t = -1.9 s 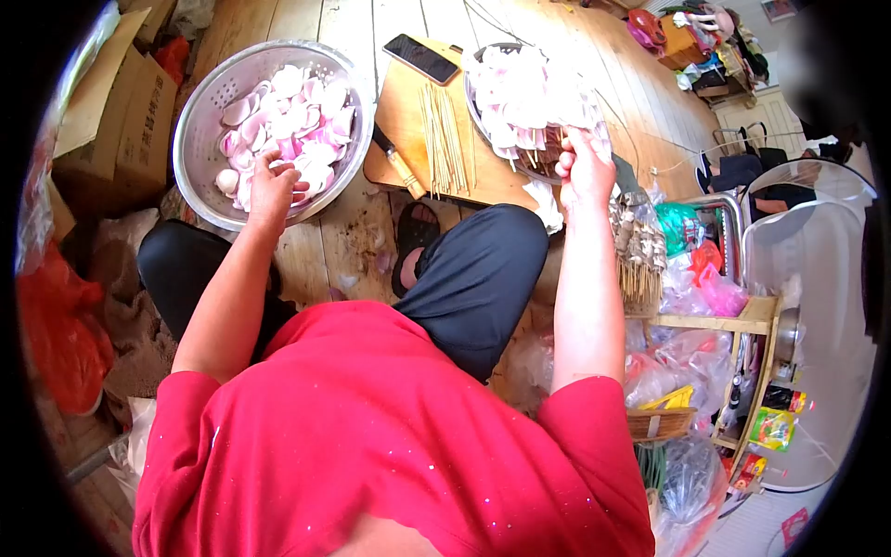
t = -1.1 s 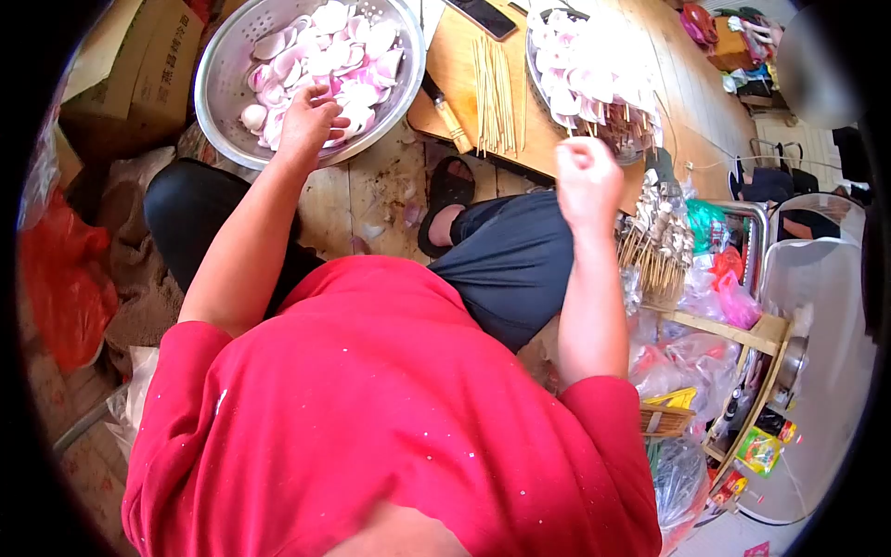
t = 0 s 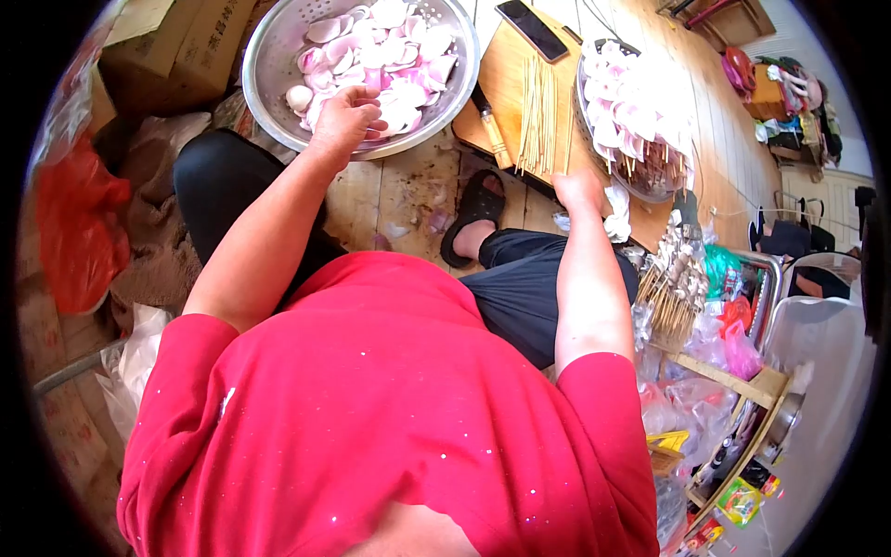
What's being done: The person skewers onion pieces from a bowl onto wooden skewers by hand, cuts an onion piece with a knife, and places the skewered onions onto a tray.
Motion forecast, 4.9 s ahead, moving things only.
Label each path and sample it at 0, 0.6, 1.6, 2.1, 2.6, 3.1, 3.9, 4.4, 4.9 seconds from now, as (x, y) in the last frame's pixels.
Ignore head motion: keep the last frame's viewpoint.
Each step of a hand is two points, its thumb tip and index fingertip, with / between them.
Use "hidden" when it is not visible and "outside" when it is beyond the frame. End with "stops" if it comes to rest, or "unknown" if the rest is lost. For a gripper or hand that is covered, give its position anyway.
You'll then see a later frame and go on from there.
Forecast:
thin wooden skewer: hidden (455, 148) (450, 134) (434, 147) (407, 151) (405, 151) (408, 155) (422, 145) (422, 147)
thin wooden skewer: hidden (456, 150) (469, 136) (450, 142) (425, 145) (423, 144) (423, 149) (440, 144) (441, 146)
pale onion piece: hidden hidden hidden (381, 117) (362, 72) (372, 78) (384, 86) (423, 143) (426, 158)
left hand: (377, 110)/(379, 97) (432, 124)/(436, 115) (365, 96)/(366, 94) (372, 116)/(370, 112) (357, 75)/(358, 73) (367, 77)/(363, 71) (380, 90)/(375, 84) (423, 145)/(417, 134) (419, 155)/(413, 145)
right hand: (559, 178)/(572, 182) (468, 218)/(470, 223) (456, 185)/(451, 169) (441, 187)/(435, 174) (428, 196)/(417, 188) (425, 195)/(418, 188) (425, 194)/(416, 186) (431, 177)/(424, 174) (433, 180)/(425, 184)

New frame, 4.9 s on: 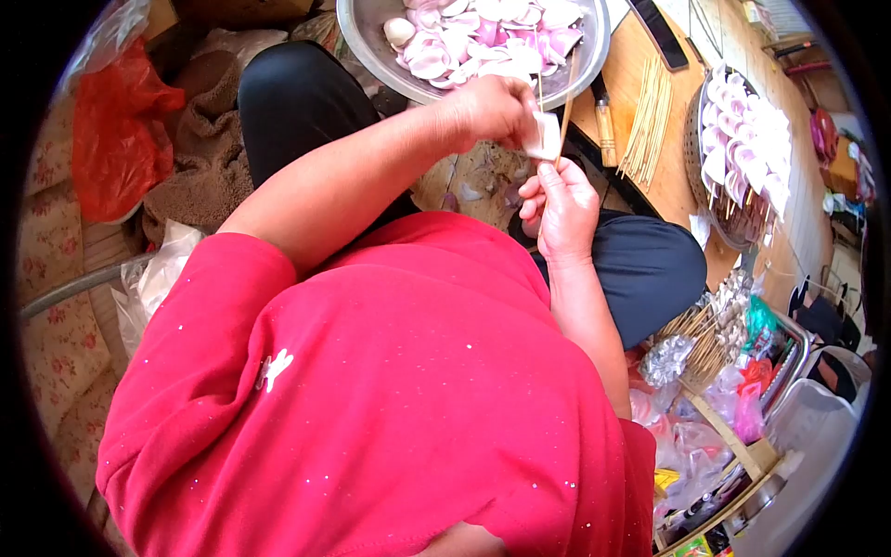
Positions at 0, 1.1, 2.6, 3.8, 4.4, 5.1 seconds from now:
thin wooden skewer: (564, 128) (562, 136) (568, 155) (578, 158) (577, 154) (568, 154)
pale onion piece: (543, 135) (537, 152) (541, 157) (555, 153) (553, 153) (544, 155)
pale onion piece: hidden (487, 7) (541, 104) (554, 114) (552, 113) (542, 114)
left hand: (536, 131)/(532, 116) (480, 9)/(476, 2) (539, 106)/(532, 91) (484, 77)/(483, 74) (492, 45)/(496, 51) (466, 0)/outside
right hand: (546, 162)/(535, 163) (547, 176)/(538, 177) (547, 181)/(539, 184) (561, 176)/(549, 175) (560, 176)/(550, 178) (552, 179)/(541, 180)

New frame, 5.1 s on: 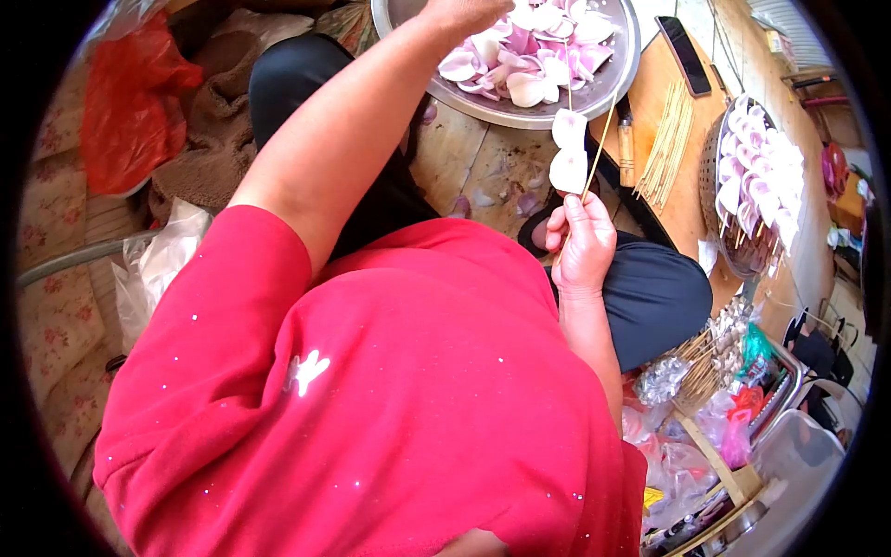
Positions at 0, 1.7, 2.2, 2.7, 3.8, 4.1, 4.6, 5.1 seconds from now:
thin wooden skewer: (569, 138) hidden (538, 103) (530, 116) (580, 153) (582, 163) (567, 160) (598, 144)
thin wooden skewer: (592, 173) hidden (569, 130) (564, 142) (606, 181) (608, 189) (590, 195) (617, 182)
pale onion piece: (568, 171) hidden (542, 147) (537, 164) (577, 197) (579, 207) (563, 203) (590, 184)
pale onion piece: (569, 130) hidden (538, 104) (531, 119) (580, 153) (582, 164) (565, 160) (598, 144)
pale onion piece: hidden (509, 15) outside outside (583, 53) (576, 61) (570, 119) (604, 109)
left hand: (504, 6)/outside (508, 8)/(504, 4) outside outside (587, 55)/(580, 42) (575, 63)/(568, 48) (572, 116)/(564, 106) (544, 36)/(547, 28)

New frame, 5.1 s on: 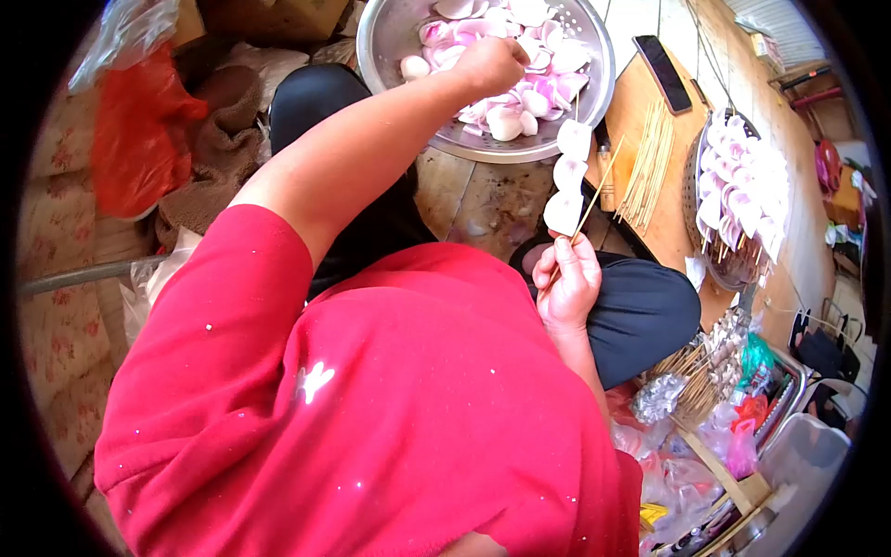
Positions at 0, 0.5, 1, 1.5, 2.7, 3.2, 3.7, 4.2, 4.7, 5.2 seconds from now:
thin wooden skewer: (569, 174) (573, 169) (538, 183) (506, 195) (516, 193) (552, 185) (781, 247) (773, 231) hidden hidden
thin wooden skewer: (589, 209) (594, 202) (566, 212) (542, 215) (547, 214) (579, 214) (772, 282) (771, 269) (629, 190) (605, 163)
pale onion piece: (562, 213) (566, 209) (538, 225) (517, 239) (521, 234) (551, 225) (771, 264) hidden hidden hidden
pale onion piece: (569, 174) (572, 171) (538, 183) (507, 196) (516, 192) (551, 186) hidden hidden hidden hidden
pale onion piece: (574, 139) (576, 136) (536, 146) (498, 155) (513, 155) (551, 151) hidden hidden hidden hidden
pale onion piece: hidden hidden (489, 81) (466, 66) (512, 119) (549, 118) hidden hidden hidden hidden
left hand: (519, 70)/(523, 61) (537, 107)/(535, 98) (495, 81)/(483, 63) (469, 65)/(467, 53) (509, 121)/(509, 111) (502, 105)/(500, 95) (513, 125)/(512, 113) (515, 124)/(512, 115) (523, 104)/(530, 80) (519, 92)/(510, 86)
right hand: (565, 238)/(555, 232) (570, 233)/(559, 229) (545, 250)/(538, 252) (526, 262)/(521, 262) (528, 256)/(522, 258) (554, 252)/(548, 252) (765, 280)/(758, 267) (779, 279)/(770, 269) (624, 216)/(610, 211) (599, 201)/(589, 201)

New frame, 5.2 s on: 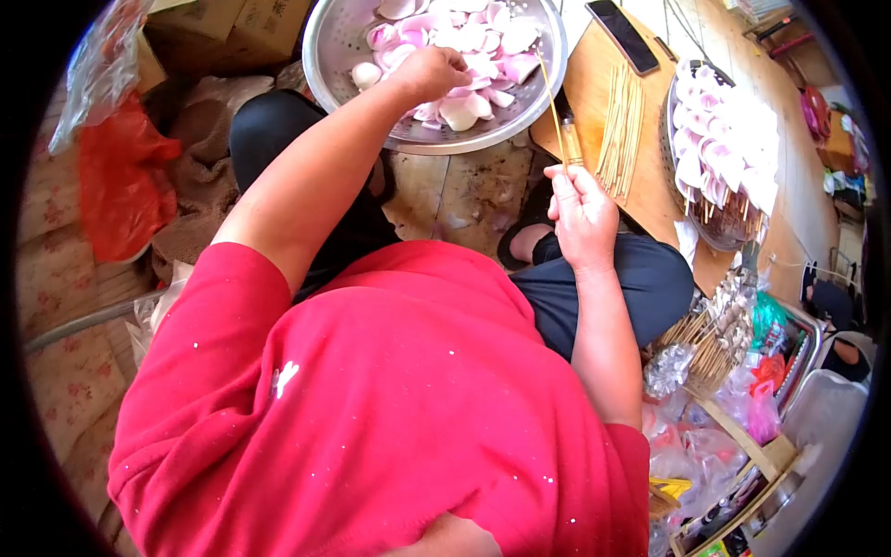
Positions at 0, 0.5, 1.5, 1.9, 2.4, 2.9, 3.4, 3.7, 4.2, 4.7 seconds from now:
thin wooden skewer: (560, 135) (538, 132) (503, 158) (494, 158) (493, 164) (489, 172) (499, 174) (488, 176) (524, 151) (513, 148)
pale onion piece: hidden hidden (461, 70) (453, 70) (467, 76) (483, 102) (502, 162) (479, 122) (526, 175) (519, 178)
left hand: (468, 79)/(459, 75) (435, 46)/(420, 31) (443, 81)/(460, 73) (454, 67)/(454, 63) (458, 79)/(457, 67) (474, 101)/(470, 93) (498, 163)/(494, 152) (471, 122)/(464, 114) (490, 109)/(491, 93) (458, 86)/(455, 73)
right hand: (558, 176)/(549, 177) (541, 177)/(533, 177) (507, 201)/(502, 203) (502, 199)/(491, 204) (501, 204)/(490, 210) (494, 206)/(477, 211) (501, 197)/(485, 202) (502, 204)/(487, 208) (531, 193)/(516, 194) (524, 197)/(510, 198)

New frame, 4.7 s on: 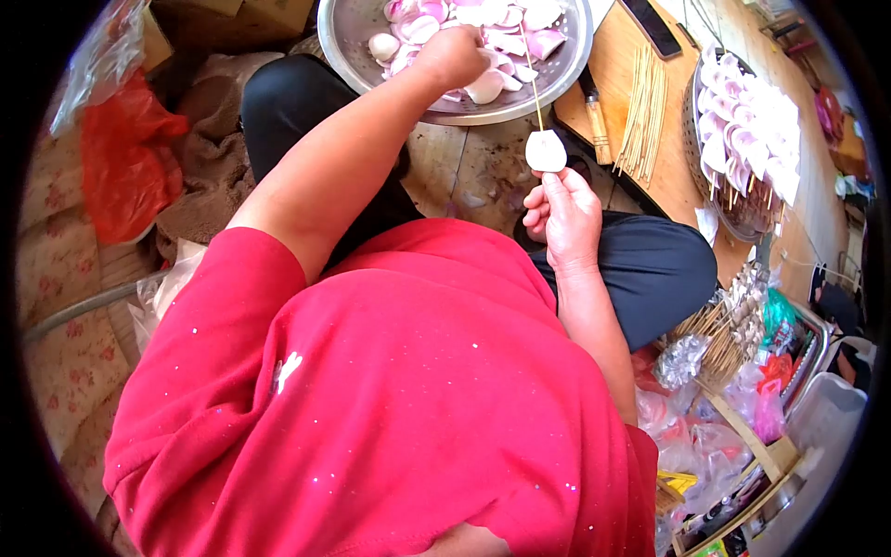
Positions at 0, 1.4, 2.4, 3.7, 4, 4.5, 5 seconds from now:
thin wooden skewer: (540, 120) (503, 138) (527, 140) hidden hidden (541, 109) (534, 102)
pale onion piece: (546, 152) (517, 173) (530, 158) hidden hidden (547, 148) (541, 143)
pale onion piece: hidden (463, 30) (523, 109) hidden hidden (543, 110) (534, 103)
left hand: (481, 57)/(477, 45) (456, 35)/(461, 35) (521, 113)/(521, 108) (462, 36)/(449, 32) outside (445, 53)/(452, 43) (450, 43)/(460, 36)
right hand: (551, 171)/(536, 172) (525, 192)/(512, 195) (535, 176)/(523, 178) unknown

